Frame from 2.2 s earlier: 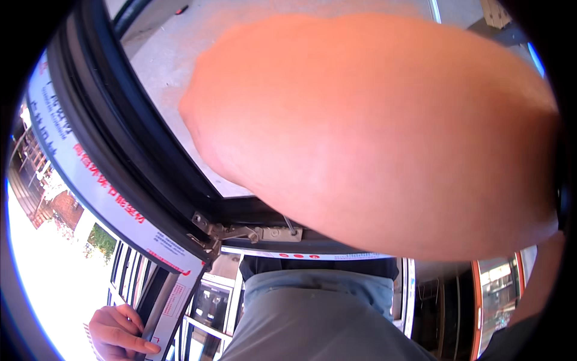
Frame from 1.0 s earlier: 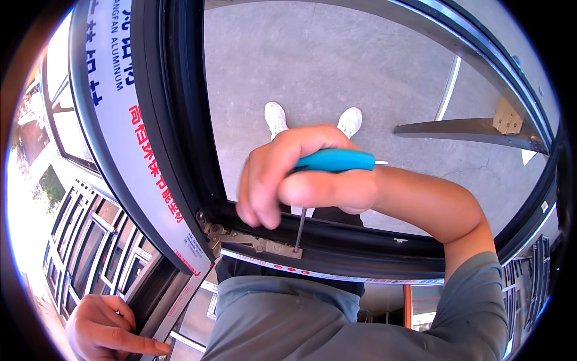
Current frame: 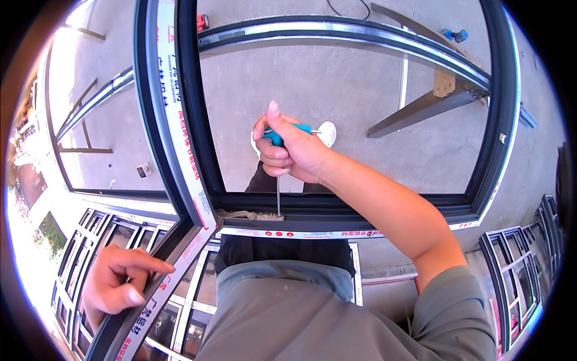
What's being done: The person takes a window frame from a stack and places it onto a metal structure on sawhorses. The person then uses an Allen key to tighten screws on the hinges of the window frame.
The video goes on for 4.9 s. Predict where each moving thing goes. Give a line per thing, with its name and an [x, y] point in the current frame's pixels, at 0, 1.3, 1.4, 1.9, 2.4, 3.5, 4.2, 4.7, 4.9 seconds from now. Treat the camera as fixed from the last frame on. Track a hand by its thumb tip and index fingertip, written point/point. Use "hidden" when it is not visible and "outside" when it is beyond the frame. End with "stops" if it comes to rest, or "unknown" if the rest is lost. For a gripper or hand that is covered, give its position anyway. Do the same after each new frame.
teal T-handle Allen key: [279, 137] [308, 130] [313, 158] [299, 165] [323, 171] [372, 296] [383, 301] [419, 292] [428, 293]
black hinged window sash with printed white tape: [185, 153] [192, 102] [193, 105] [197, 114] [191, 101] hidden hidden hidden hidden
right hand: [275, 99]/[257, 139] [290, 151]/[301, 137] [298, 178]/[310, 164] [287, 183]/[299, 172] [306, 186]/[320, 173] [361, 289]/[368, 285] [381, 296]/[383, 294] [419, 286]/[421, 286] [428, 288]/[429, 288]

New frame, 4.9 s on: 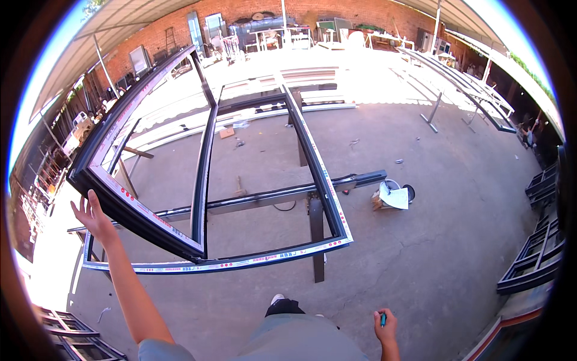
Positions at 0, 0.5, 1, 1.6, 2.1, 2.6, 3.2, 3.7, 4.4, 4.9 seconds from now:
teal T-handle Allen key: [383, 319] [412, 280] [441, 257] [453, 223] hidden hidden [449, 141] [414, 105] [363, 100] [320, 92]
black hinged window sash with printed white tape: [151, 152] [148, 155] [141, 156] [147, 148] stops
left hand: [91, 193]/[74, 201] [101, 182]/[72, 209] [90, 189]/[79, 230] [354, 214]/[332, 199] [411, 172]/[404, 165] [416, 166]/[407, 165] [435, 160]/[427, 164] [416, 104]/[411, 105] [363, 99]/[362, 101] [318, 91]/[320, 91]
right hand: [376, 313]/[380, 314] [405, 275]/[409, 276] [435, 255]/[438, 255] [448, 223]/[450, 223] [460, 195]/[459, 203] [463, 191]/[464, 194] [448, 146]/[444, 142] [416, 104]/[409, 100] [358, 83]/[351, 81] [326, 85]/[320, 85]

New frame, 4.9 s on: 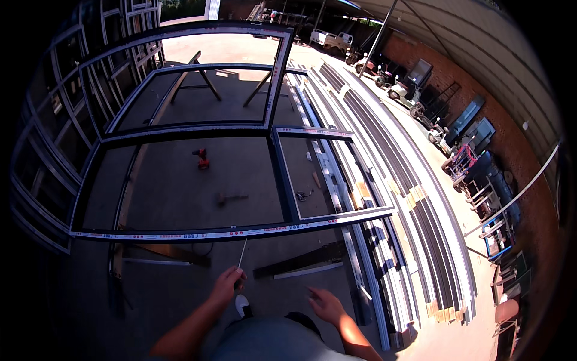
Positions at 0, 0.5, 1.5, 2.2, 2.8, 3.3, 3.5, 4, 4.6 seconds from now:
teal T-handle Allen key: [238, 275] [224, 223] hidden [274, 155] [274, 155] [273, 154] [273, 154] [274, 154] [270, 147]
black hinged window sash with printed white tape: [185, 77] [185, 77] [275, 112] [269, 122] [267, 133] [265, 137] [263, 137] [266, 139] [270, 131]
left hand: [240, 270]/[245, 277] [234, 216]/[233, 226] [282, 150]/[270, 148] stops
right hand: [312, 301]/[312, 288] [321, 196]/[320, 188] [263, 96]/[288, 88] [266, 92]/[278, 82] [267, 88]/[279, 79] [265, 88]/[278, 82] [264, 94]/[274, 88] [266, 95]/[272, 91] [266, 94]/[270, 91]

